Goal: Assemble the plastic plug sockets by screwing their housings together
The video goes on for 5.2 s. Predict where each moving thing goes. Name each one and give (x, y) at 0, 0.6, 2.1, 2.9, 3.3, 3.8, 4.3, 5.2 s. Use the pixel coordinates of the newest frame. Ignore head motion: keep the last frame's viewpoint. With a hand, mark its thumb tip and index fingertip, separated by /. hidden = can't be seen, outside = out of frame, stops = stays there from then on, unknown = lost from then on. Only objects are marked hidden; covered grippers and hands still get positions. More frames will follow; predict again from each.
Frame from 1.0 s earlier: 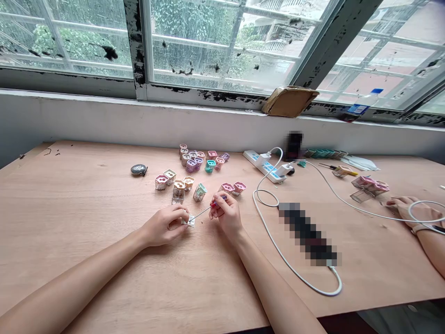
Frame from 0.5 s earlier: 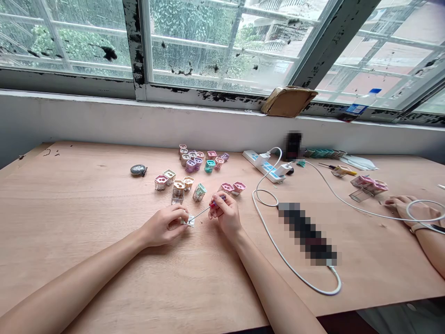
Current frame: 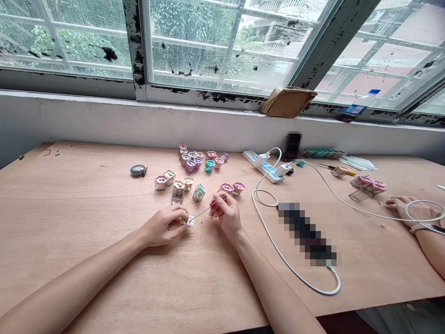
left hand: (184, 225)/(189, 225) (185, 227)/(190, 226) (187, 229)/(190, 228) (185, 229)/(190, 219) (186, 228)/(193, 219) (186, 228)/(191, 212) stops
right hand: (214, 195)/(215, 202) (214, 195)/(215, 204) (213, 196)/(214, 205) (205, 205)/(211, 207) (207, 210)/(211, 212) (207, 212)/(216, 218) (207, 215)/(210, 214) (207, 213)/(211, 213)

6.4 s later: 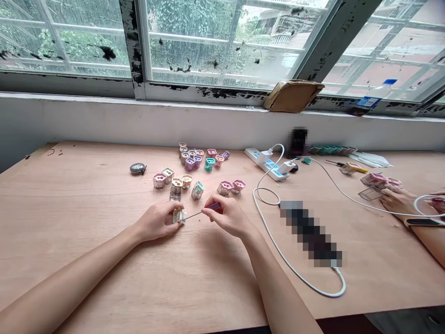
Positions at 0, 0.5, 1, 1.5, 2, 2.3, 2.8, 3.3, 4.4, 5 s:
screwdriver with red and purple handle: (202, 212) (203, 209) (201, 206) (201, 206) (204, 205) (210, 201) (205, 207) stops
small white and green plug socket: (178, 216) (178, 216) (175, 207) (176, 206) (176, 206) (177, 210) (178, 212) (178, 211) (178, 214) (178, 220)
left hand: (181, 222)/(184, 209) (179, 221)/(183, 208) (176, 211)/(176, 201) (176, 209)/(175, 200) (176, 209)/(175, 200) (177, 215)/(178, 204) (178, 218)/(180, 203) (178, 218)/(181, 204) (178, 218)/(183, 212) (181, 221)/(184, 220)
right hand: (202, 209)/(207, 212) (199, 201)/(207, 207) (200, 198)/(207, 204) (198, 199)/(205, 205) (203, 196)/(209, 202) (210, 194)/(217, 200) (203, 200)/(209, 205) (202, 201)/(209, 206) stops

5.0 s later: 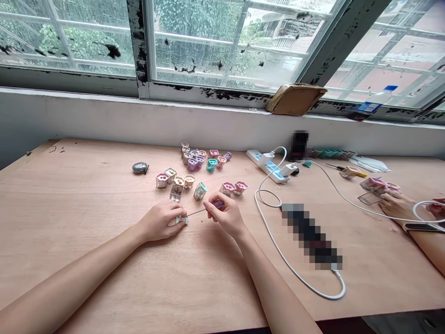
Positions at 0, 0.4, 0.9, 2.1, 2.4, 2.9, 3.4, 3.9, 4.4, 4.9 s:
screwdriver with red and purple handle: (206, 210) (211, 207) (210, 211) (209, 212) (210, 212) (210, 212) (210, 211) (216, 206) (215, 206) (211, 209)
left hand: (184, 222)/(187, 221) (183, 222)/(187, 220) (184, 221)/(186, 219) (183, 222)/(191, 226) (182, 222)/(192, 225) (182, 221)/(191, 225) (182, 218)/(186, 209) stops
right hand: (203, 201)/(210, 208) (211, 196)/(217, 204) (206, 201)/(213, 209) (207, 202)/(213, 209) (207, 202)/(213, 210) (206, 201)/(213, 209) (206, 200)/(214, 209) (215, 195)/(222, 205) (216, 194)/(222, 205) (211, 198)/(216, 207)

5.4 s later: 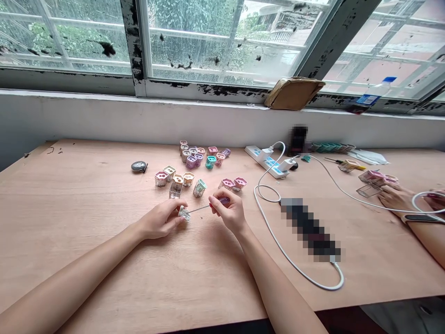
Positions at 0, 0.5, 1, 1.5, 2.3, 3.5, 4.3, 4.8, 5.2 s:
left hand: (182, 217)/(187, 207) (184, 218)/(188, 217) (185, 221)/(188, 215) (185, 221)/(187, 218) (184, 220)/(187, 210) (184, 220)/(188, 216) (184, 218)/(187, 216) (184, 219)/(187, 212) (184, 220)/(187, 218)

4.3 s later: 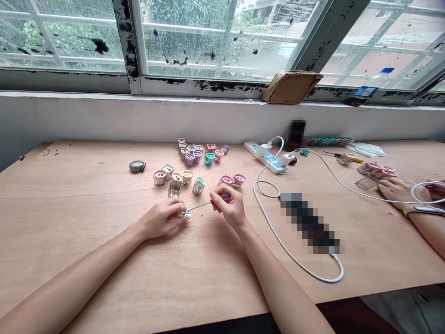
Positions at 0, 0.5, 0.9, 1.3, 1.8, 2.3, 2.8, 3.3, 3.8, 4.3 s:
screwdriver with red and purple handle: (210, 202) (208, 202) (208, 202) (221, 202) (217, 202) (222, 190) (217, 201) (213, 203) (213, 202) (214, 199)
right hand: (209, 192)/(215, 200) (208, 191)/(214, 200) (205, 193)/(214, 199) (218, 183)/(227, 196) (213, 187)/(224, 197) (221, 184)/(226, 187) (218, 187)/(221, 194) (211, 190)/(215, 198) (211, 189)/(216, 198) (217, 184)/(219, 193)

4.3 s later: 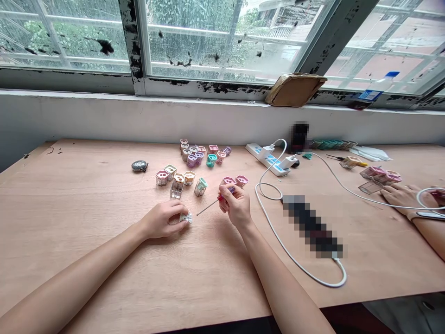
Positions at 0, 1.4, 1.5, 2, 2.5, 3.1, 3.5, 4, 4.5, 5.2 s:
small white and green plug socket: (186, 218) (186, 219) (186, 218) (186, 216) (185, 212) stops
left hand: (187, 222)/(190, 218) (187, 222)/(189, 219) (187, 222)/(189, 219) (186, 220)/(188, 218) (185, 215)/(186, 213) (184, 212)/(185, 208) stops
right hand: (220, 186)/(222, 194) (211, 189)/(215, 196) (211, 189)/(216, 197) (212, 188)/(217, 198) stops

